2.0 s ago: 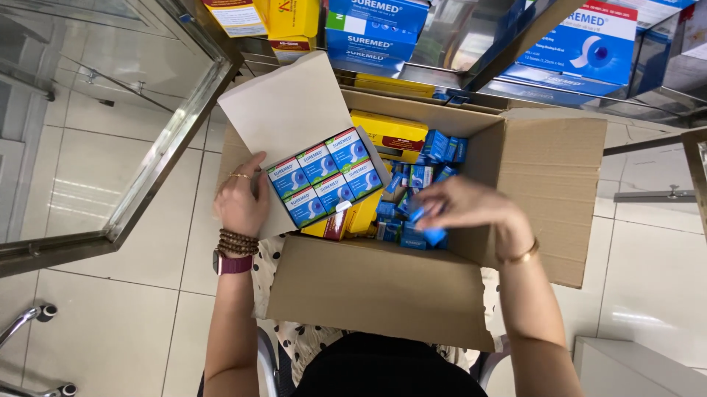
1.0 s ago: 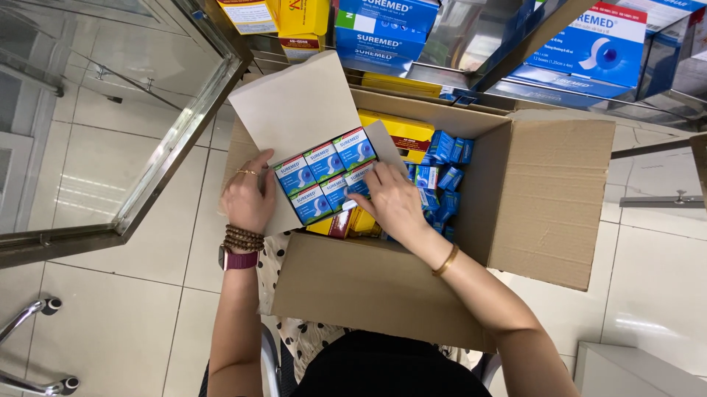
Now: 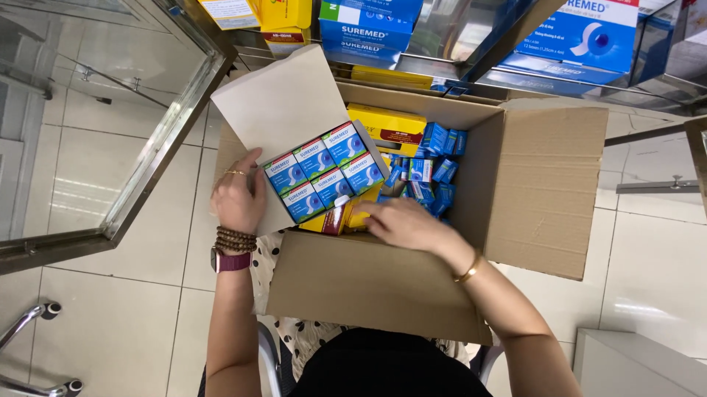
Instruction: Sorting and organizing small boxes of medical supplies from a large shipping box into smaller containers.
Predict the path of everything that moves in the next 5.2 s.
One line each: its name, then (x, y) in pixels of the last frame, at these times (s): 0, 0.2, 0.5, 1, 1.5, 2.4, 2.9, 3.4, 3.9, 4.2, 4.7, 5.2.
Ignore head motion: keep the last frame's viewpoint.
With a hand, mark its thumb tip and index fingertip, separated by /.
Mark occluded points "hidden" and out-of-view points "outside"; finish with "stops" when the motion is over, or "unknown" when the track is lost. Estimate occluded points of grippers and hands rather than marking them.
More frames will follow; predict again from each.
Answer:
Suremed display carton with tape packs: (320, 172) (321, 174) (322, 175) (319, 174) (317, 175) (306, 174) stops
small blue Suremed tape box: hidden hidden hidden (368, 233) (303, 173) (301, 155) stops
small blue Suremed tape box: hidden hidden hidden hidden hidden hidden hidden hidden (351, 229) (297, 197) (304, 197) (322, 191)
left hand: (258, 170)/(258, 151) (258, 170)/(258, 151) (259, 173)/(259, 154) (256, 172)/(256, 153) (255, 171)/(255, 152) (242, 168)/(239, 148) (251, 178)/(239, 153) (287, 204)/(284, 183) (343, 230)/(335, 193) (295, 206)/(272, 181) (296, 202)/(281, 186) (310, 203)/(300, 186)
right hand: (368, 224)/(356, 213) (406, 212)/(408, 209) (385, 230)/(384, 216) (380, 232)/(371, 214) (321, 203)/(314, 186) (347, 211)/(348, 198) (415, 209)/(424, 194) (432, 218)/(422, 206) (366, 240)/(358, 230) (340, 219)/(335, 191) (337, 210)/(339, 208) (336, 214)/(338, 208)

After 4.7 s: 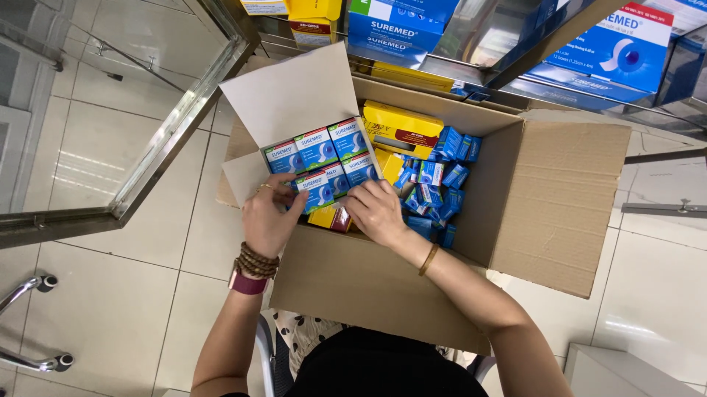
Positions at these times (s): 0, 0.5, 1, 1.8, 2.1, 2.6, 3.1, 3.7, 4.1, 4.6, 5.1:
small blue Suremed tape box: (315, 191) (332, 185) stops
small blue Suremed tape box: hidden hidden hidden (381, 237) (347, 232) (283, 180) (288, 160) (289, 154) stops
small blue Suremed tape box: hidden hidden hidden hidden hidden hidden hidden hidden hidden (367, 212) (299, 189)
left hand: (305, 195)/(292, 177) (320, 197)/(310, 179) (311, 192)/(306, 177) (370, 266)/(372, 211) (350, 250)/(359, 199) (288, 199)/(277, 168) (290, 181)/(275, 159) (295, 176)/(283, 159) (298, 180)/(289, 163) (283, 181)/(252, 144) (263, 175)/(233, 146)
right hand: (347, 206)/(348, 204) (345, 210)/(348, 205) (423, 208)/(443, 189) (395, 235)/(403, 230) (354, 224)/(352, 219) (352, 219)/(351, 197) (350, 210)/(343, 197) (438, 195)/(439, 187) (410, 212)/(420, 181) (375, 239)/(347, 200) (329, 193)/(285, 180)

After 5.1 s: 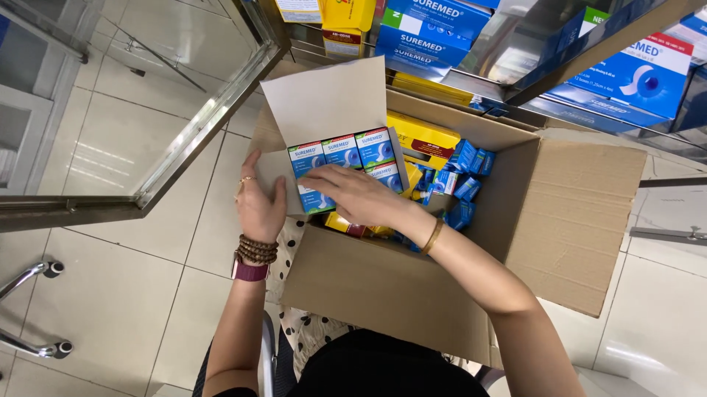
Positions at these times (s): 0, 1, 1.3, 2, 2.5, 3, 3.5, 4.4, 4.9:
left hand: (281, 179)/(255, 149) (279, 177)/(266, 157) (277, 177)/(266, 156) (307, 193)/(277, 164) (338, 212)/(325, 179) (297, 157)/(258, 107) (304, 184)/(295, 147) (315, 201)/(310, 178) (315, 200)/(311, 178)
right hand: (344, 201)/(303, 185) (326, 213)/(317, 191) (326, 209)/(306, 197) (397, 168)/(407, 147) (367, 166)/(386, 137) (367, 168)/(386, 140) (374, 176)/(392, 149) (354, 213)/(346, 207) (354, 215)/(347, 208)

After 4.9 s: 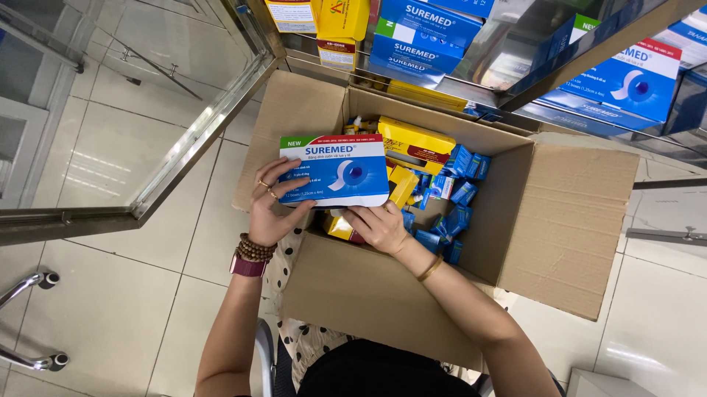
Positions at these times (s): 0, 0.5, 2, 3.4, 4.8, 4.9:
Suremed display carton with tape packs: (333, 171) (334, 167) (333, 160) (329, 156) (324, 148) (324, 147)
left hand: (314, 203)/(309, 182) (316, 202)/(310, 182) (316, 203)/(313, 182) (321, 202)/(322, 185) stops
right hand: (352, 217)/(345, 210) (349, 221)/(348, 210) (380, 188)/(381, 180) (370, 186)/(378, 178) (357, 186)/(352, 176) (357, 187)/(352, 177)

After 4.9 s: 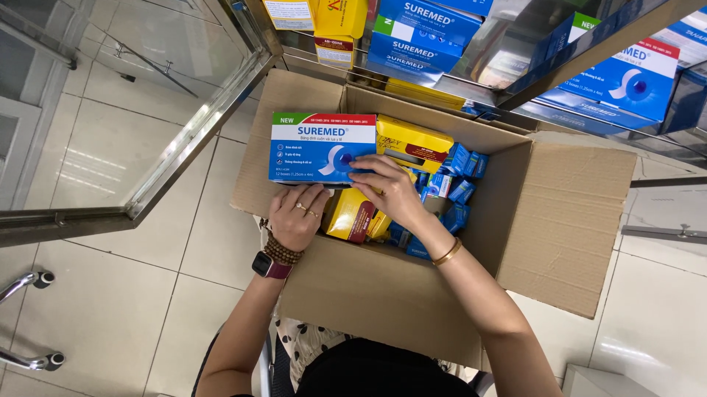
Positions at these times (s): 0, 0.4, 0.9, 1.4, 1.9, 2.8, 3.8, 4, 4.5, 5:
left hand: (321, 199)/(324, 190) (320, 203)/(325, 192) (320, 202)/(326, 194) (327, 195)/(333, 190) (325, 197)/(334, 191) (322, 191)/(321, 186) (317, 190)/(308, 192) (317, 188)/(306, 191) (316, 186)/(310, 179) (302, 185)/(287, 157)
right hand: (357, 189)/(351, 178) (357, 186)/(353, 178) (355, 184)/(352, 176) (355, 182)/(351, 172) (354, 181)/(351, 169) (347, 189)/(337, 168) (330, 192)/(330, 177) (330, 191)/(328, 176) (329, 188)/(330, 177) (374, 159)/(379, 144)

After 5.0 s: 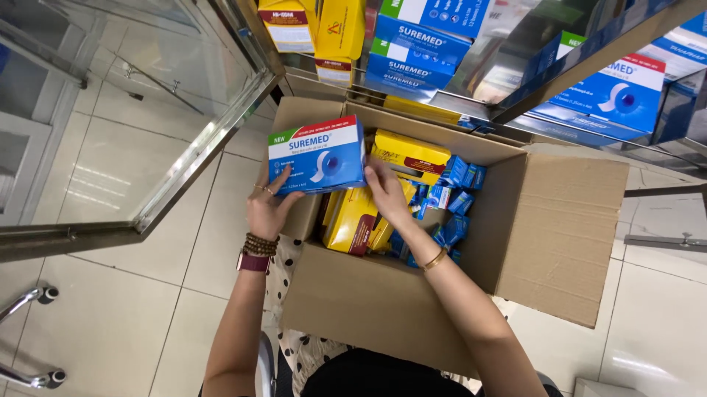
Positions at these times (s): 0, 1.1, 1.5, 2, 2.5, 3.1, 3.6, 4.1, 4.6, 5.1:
Suremed display carton with tape packs: (317, 156) (576, 217) outside (660, 68) (670, 85) stops
empty Suremed display carton: hidden outside outside outside outside outside outside (471, 15) (435, 204) (396, 247)
left hand: (302, 193)/(288, 167) (326, 205)/(327, 195) (332, 205)/(336, 199) (322, 207)/(324, 202) (347, 210)/(346, 202) (343, 210)/(343, 198) (335, 203)/(337, 192) (329, 199)/(331, 189) (342, 211)/(305, 145) (361, 223)/(319, 160)
right hand: (372, 167)/(377, 153) (597, 236)/(581, 214) (696, 160)/(676, 144) (656, 101)/(639, 105) (662, 153)/(678, 144) (421, 207)/(432, 192) (437, 166)/(453, 156) (476, 37)/outside (409, 154)/(398, 136) (364, 163)/(365, 149)

